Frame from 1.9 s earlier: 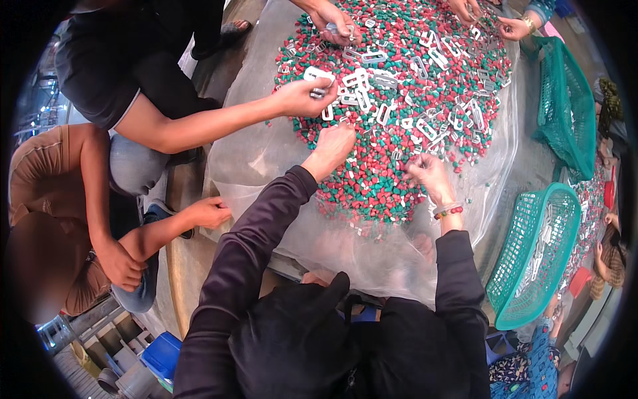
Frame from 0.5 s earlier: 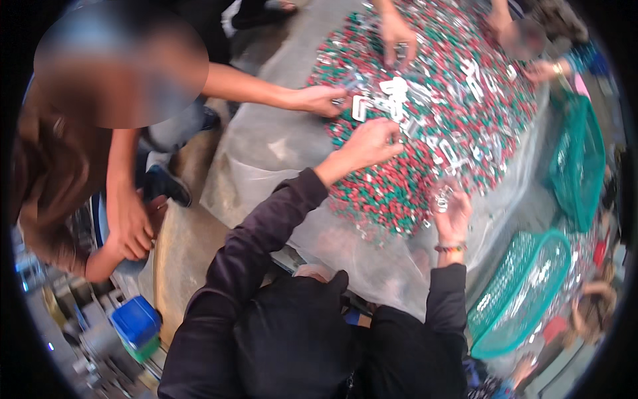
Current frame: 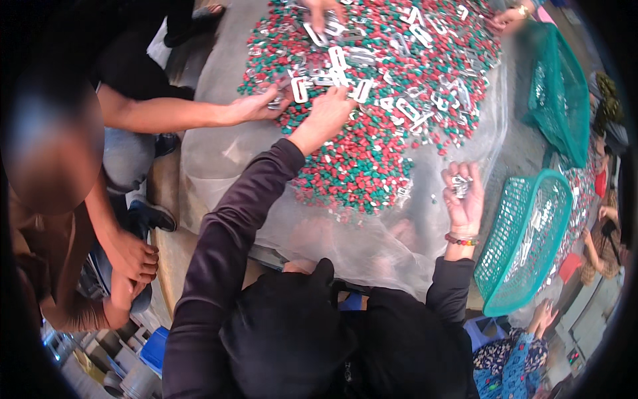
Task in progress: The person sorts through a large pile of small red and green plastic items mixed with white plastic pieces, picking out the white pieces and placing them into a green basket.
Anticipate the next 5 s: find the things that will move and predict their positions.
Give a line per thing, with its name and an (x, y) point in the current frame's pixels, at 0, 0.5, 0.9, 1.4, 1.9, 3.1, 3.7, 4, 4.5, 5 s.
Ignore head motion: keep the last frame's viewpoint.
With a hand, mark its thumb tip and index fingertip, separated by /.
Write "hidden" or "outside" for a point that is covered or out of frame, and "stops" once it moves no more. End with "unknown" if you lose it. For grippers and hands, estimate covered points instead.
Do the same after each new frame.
handful of small white buckles: (460, 186) (442, 186) (429, 186) (391, 196) (402, 205) (414, 119) (376, 146) (423, 197) (446, 171) (417, 137)
left hand: (346, 116)/(353, 105) (333, 152)/(342, 136) (367, 169)/(370, 178) (238, 205)/(239, 206) (324, 130)/(320, 126) (356, 140)/(351, 120) (314, 129)/(310, 140) (379, 135)/(376, 139) (387, 132)/(385, 129) (399, 76)/(396, 83)
right hand: (472, 164)/(463, 172) (407, 197)/(406, 180) (420, 181)/(418, 177) (378, 176)/(373, 167) (397, 184)/(391, 197) (410, 121)/(409, 114) (374, 150)/(379, 150) (422, 189)/(422, 196) (446, 153)/(439, 153) (416, 144)/(417, 133)

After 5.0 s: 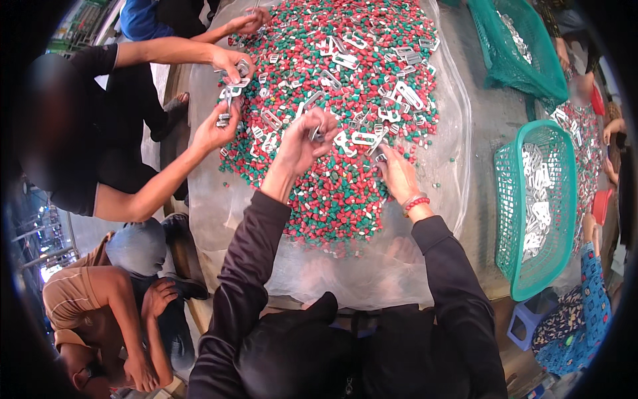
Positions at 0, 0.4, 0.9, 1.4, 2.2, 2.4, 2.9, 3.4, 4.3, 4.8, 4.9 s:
handful of small white buckles: (381, 157) (392, 167) (420, 176) (378, 158) (428, 198) (420, 178) (413, 171) (405, 164) (420, 188) (427, 187) (432, 172)
left hand: (317, 119)/(318, 126) (356, 140)/(348, 133) (366, 119)/(360, 114) (349, 145)/(342, 133) (360, 153)/(355, 145) (354, 137)/(346, 142) (351, 149)/(351, 162) (381, 163)/(381, 163) (357, 154)/(362, 143) (342, 138)/(342, 140) (337, 140)/(336, 142)
right hand: (384, 164)/(380, 153) (383, 169)/(383, 162) (424, 152)/(412, 151) (378, 163)/(376, 153) (428, 186)/(423, 185) (414, 157)/(411, 164) (402, 140)/(402, 135) (395, 160)/(396, 158) (409, 177)/(409, 174) (426, 171)/(419, 166) (427, 153)/(418, 148)

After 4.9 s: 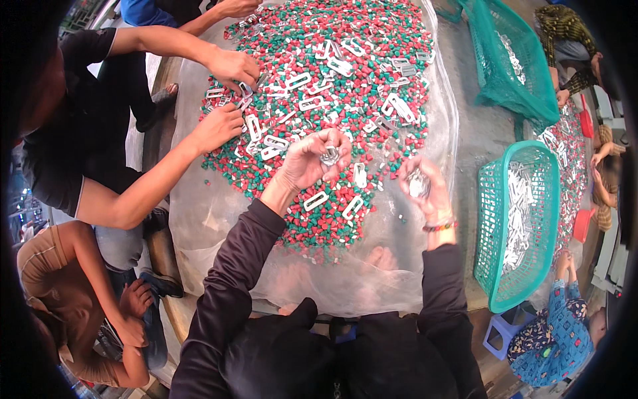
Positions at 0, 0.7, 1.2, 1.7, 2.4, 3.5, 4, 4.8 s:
handful of small white buckles: (418, 184) (378, 163) (380, 209) (372, 211) hidden hidden hidden hidden
bunch of long white buckles: hidden hidden hidden hidden hidden (299, 170) (318, 137) (368, 188)
left hand: (326, 145)/(324, 147) (311, 184)/(308, 191) (299, 161)/(293, 147) (384, 200)/(386, 183) (316, 204)/(307, 186) (305, 159)/(309, 169) (327, 145)/(331, 133) (317, 130)/(323, 137)
right hand: (414, 165)/(406, 159) (373, 167)/(375, 168) (384, 189)/(375, 194) (371, 191)/(360, 185) (477, 130)/(468, 117) (351, 182)/(351, 175) (367, 191)/(370, 183) (374, 168)/(360, 167)

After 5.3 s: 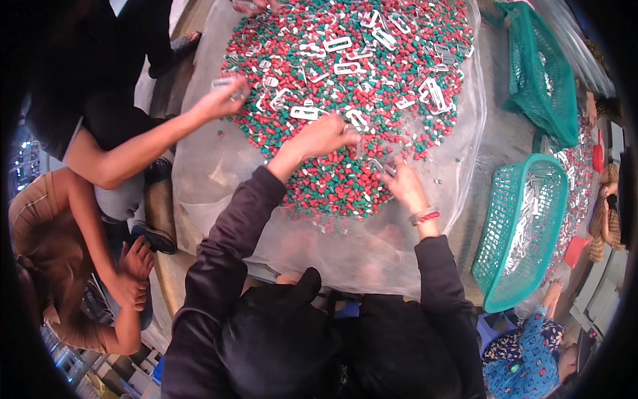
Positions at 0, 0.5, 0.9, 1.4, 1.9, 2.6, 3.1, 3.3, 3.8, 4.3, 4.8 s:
green perforated plastic basket: (522, 231) (522, 231) (522, 231) (522, 231) (524, 232) (515, 209) stops
bunch of long white buckles: (387, 168) (398, 164) (409, 180) (508, 207) hidden hidden hidden hidden hidden hidden hidden
few white slotted buckles: hidden hidden hidden hidden hidden (348, 150) (300, 135) (333, 119) (319, 147) (366, 179) (473, 191)
few white slotted buckles: hidden hidden hidden hidden hidden (361, 118) (402, 154) (401, 181) (383, 181) (405, 200) (511, 235)
left hand: (353, 140)/(343, 136) (367, 158)/(366, 141) (372, 146)/(367, 145) (366, 178)/(382, 172) (369, 190)/(374, 184) (347, 166)/(339, 151) (300, 119)/(315, 121) (342, 128)/(338, 117) (325, 140)/(332, 138) (376, 186)/(371, 181) (480, 215)/(472, 203)
right hand: (380, 173)/(391, 164) (387, 167)/(390, 156) (423, 166)/(400, 153) (522, 204)/(515, 185) (499, 252)/(511, 247) (367, 130)/(369, 107) (399, 155)/(397, 150) (394, 168)/(393, 168) (379, 187)/(384, 176) (403, 199)/(400, 194) (514, 232)/(512, 226)

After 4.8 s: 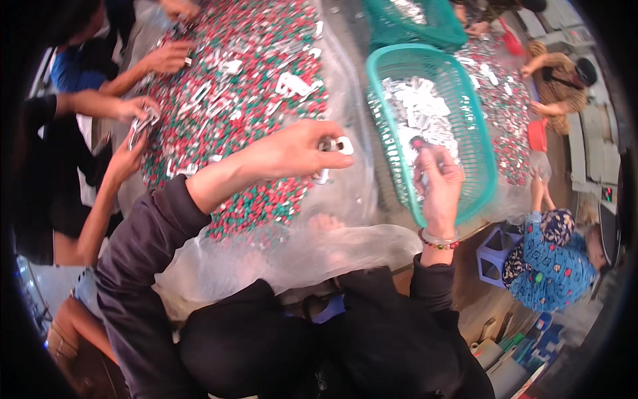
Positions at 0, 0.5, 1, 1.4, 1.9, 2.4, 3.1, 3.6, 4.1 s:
few white slotted buckles: (336, 146) (408, 132) hidden hidden hidden hidden hidden hidden hidden
few white slotted buckles: (421, 160) (445, 183) hidden hidden hidden hidden hidden hidden hidden
left hand: (353, 162)/(347, 157) (409, 141)/(405, 138) (311, 189)/(304, 188) (312, 192)/(310, 188) (317, 194)/(315, 187) (313, 192)/(314, 185) (212, 197)/(204, 184) (204, 190)/(200, 184) (208, 172)/(198, 167)
right hand: (421, 155)/(416, 151) (436, 183)/(439, 173) (328, 177)/(326, 174) (330, 178)/(327, 175) (324, 178)/(324, 175) (329, 175)/(328, 172) (305, 160)/(299, 154) (221, 161)/(219, 144) (245, 196)/(237, 187)

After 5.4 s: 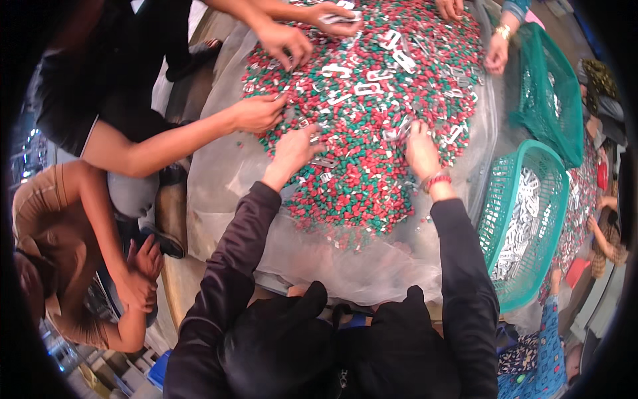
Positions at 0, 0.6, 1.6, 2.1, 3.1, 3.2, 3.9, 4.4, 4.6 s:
handful of mixed white buckles: (405, 130) (419, 194) (405, 150) (400, 177) (411, 181) (416, 189) (405, 197) (558, 170) (585, 199)
small stack of long white buckles: (315, 138) (327, 149) (351, 152) (336, 133) hidden hidden hidden hidden hidden
left hand: (320, 149)/(313, 130) (327, 133)/(331, 152) (351, 142)/(351, 155) (343, 137)/(354, 123) (325, 144)/(315, 135) (325, 144)/(313, 134) (398, 208)/(416, 192) (356, 170)/(365, 159) (357, 168)/(366, 160)
right hand: (413, 142)/(415, 129) (422, 185)/(415, 178) (393, 151)/(397, 147) (399, 161)/(396, 147) (417, 167)/(410, 169) (425, 170)/(416, 170) (416, 171)/(389, 162) (578, 166)/(569, 157) (601, 201)/(596, 190)

